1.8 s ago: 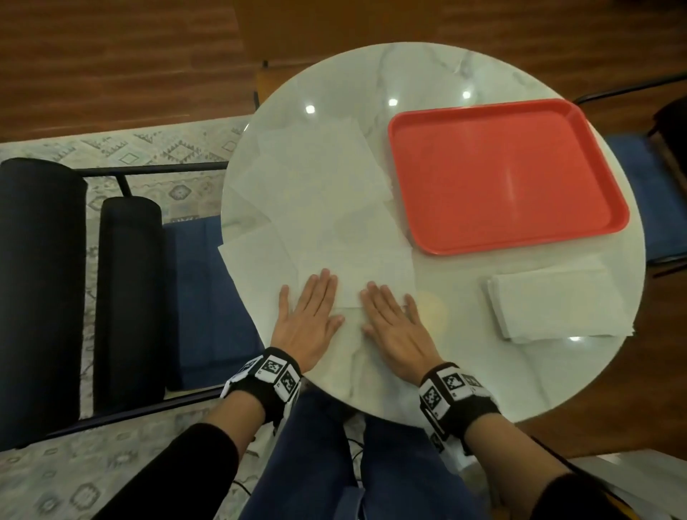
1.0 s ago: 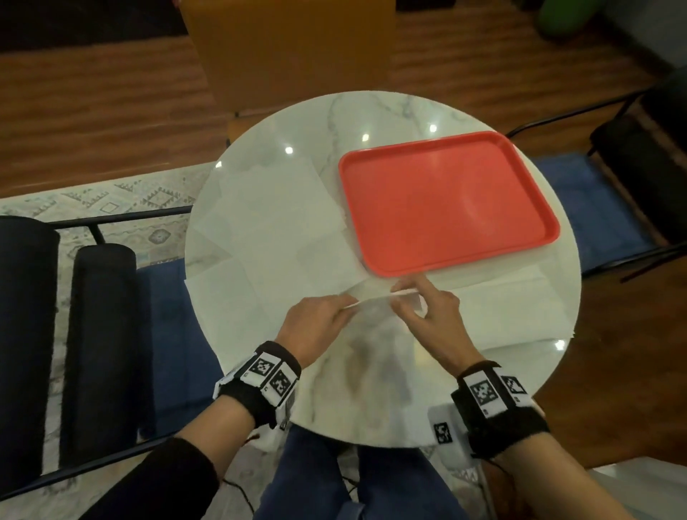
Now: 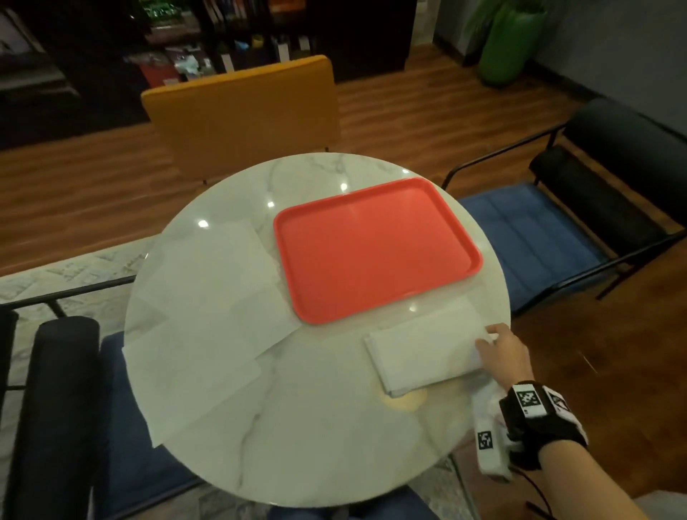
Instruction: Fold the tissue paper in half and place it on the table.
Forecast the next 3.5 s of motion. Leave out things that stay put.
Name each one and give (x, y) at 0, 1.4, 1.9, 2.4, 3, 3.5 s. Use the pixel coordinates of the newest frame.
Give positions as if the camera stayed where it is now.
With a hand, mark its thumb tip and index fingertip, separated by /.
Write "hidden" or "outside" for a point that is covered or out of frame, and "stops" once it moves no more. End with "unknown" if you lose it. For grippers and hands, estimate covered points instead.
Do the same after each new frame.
white tissue paper: (234, 319) hidden (191, 340) (217, 375) (230, 359) (228, 358)

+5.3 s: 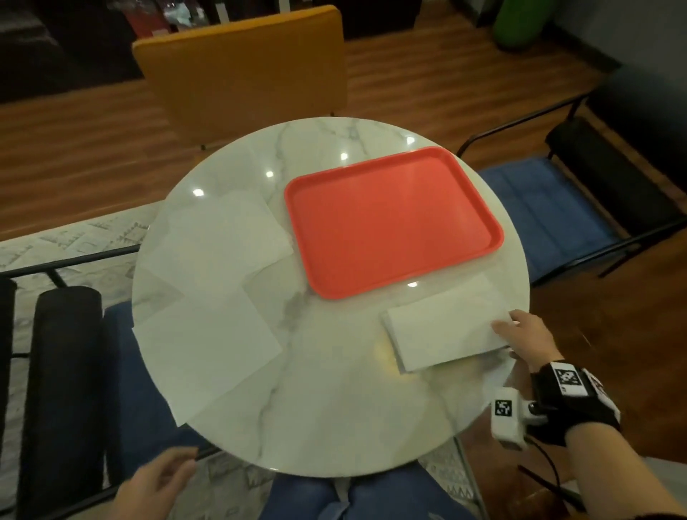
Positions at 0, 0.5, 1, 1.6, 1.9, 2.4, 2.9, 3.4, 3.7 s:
white tissue paper: (206, 348) (206, 348) (209, 338) (216, 314) (229, 347) (251, 355) (258, 371) (250, 380) (246, 380)

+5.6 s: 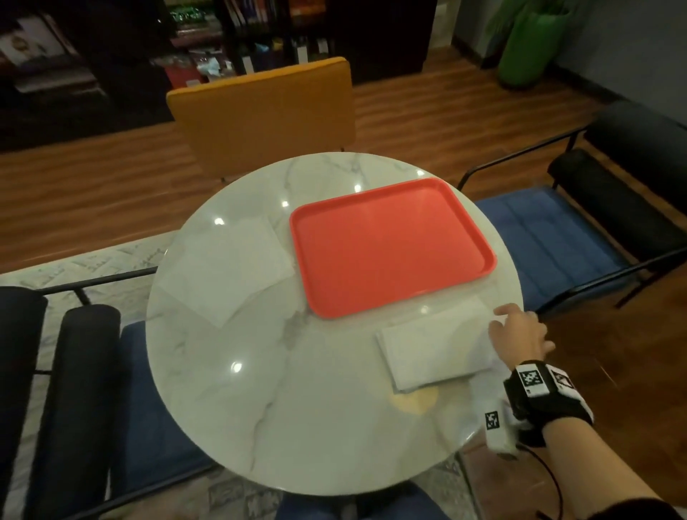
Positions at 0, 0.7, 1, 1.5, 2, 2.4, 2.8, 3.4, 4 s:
white tissue paper: (223, 272) (223, 272) (223, 272) (214, 283) (199, 298) (182, 316) (250, 348) (263, 373) (271, 371)

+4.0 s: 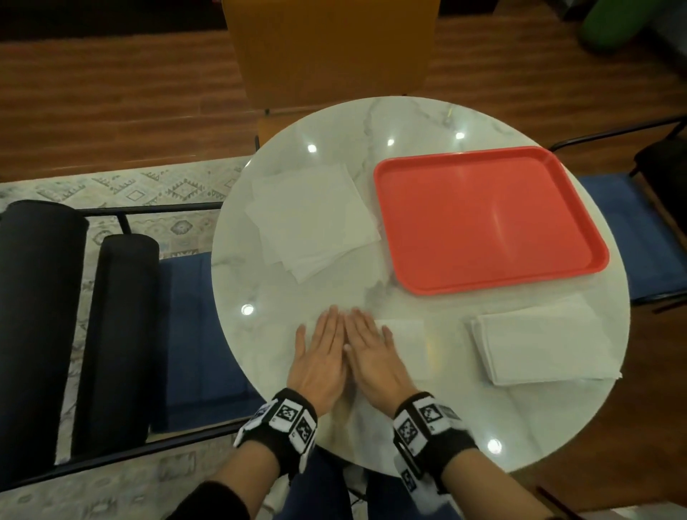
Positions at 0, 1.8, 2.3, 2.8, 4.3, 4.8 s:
white tissue paper: (360, 345) hidden (547, 340) stops
white tissue paper: (313, 218) (313, 218) (313, 218) hidden hidden (325, 254)

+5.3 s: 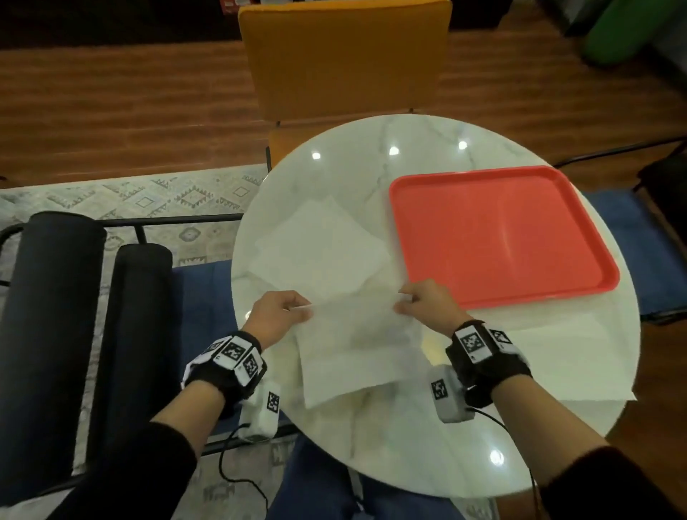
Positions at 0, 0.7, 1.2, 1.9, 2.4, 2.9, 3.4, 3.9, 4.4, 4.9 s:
white tissue paper: (360, 345) (378, 364) (366, 367) (449, 339) (555, 351) (568, 363) stops
white tissue paper: (320, 253) (320, 253) (320, 253) (320, 253) (320, 253) (320, 253) (320, 253) (324, 265) (328, 279) (333, 296)
left hand: (314, 313)/(313, 312) (353, 397)/(347, 376) (359, 383)/(335, 349) (439, 348)/(443, 345) (502, 349)/(508, 337) unknown
right hand: (395, 306)/(398, 296) (451, 355)/(424, 340) (380, 374)/(377, 339) (455, 360)/(449, 318) (618, 347)/(607, 355) unknown

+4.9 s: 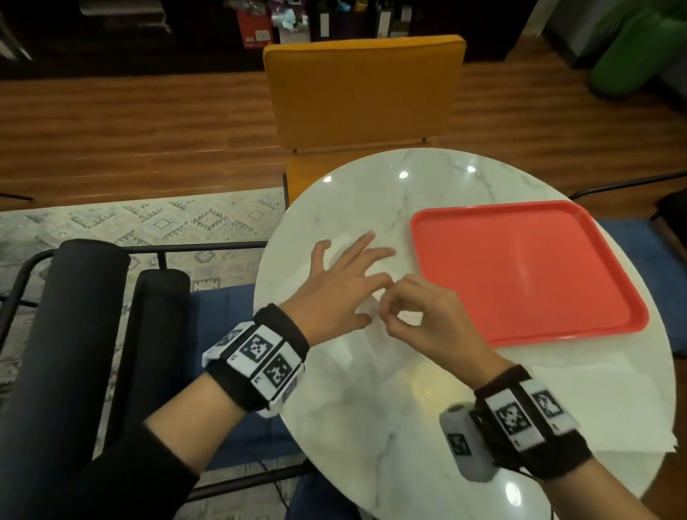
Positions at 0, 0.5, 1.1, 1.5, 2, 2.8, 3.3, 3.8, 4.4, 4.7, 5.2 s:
white tissue paper: (360, 335) (370, 366) (352, 376) (346, 381) (346, 382) (415, 376) (593, 401) (605, 409) stops
left hand: (374, 315)/(391, 288) (344, 350)/(346, 339) (299, 375)/(308, 369) (293, 379)/(308, 353) (338, 394)/(319, 353) (400, 382)/(400, 381) (490, 389)/(492, 378) unknown
right hand: (389, 318)/(384, 314) (417, 322)/(415, 311) (400, 364)/(394, 359) (397, 380)/(375, 358) (375, 385)/(374, 351) (423, 384)/(415, 356) (655, 401)/(649, 402) unknown

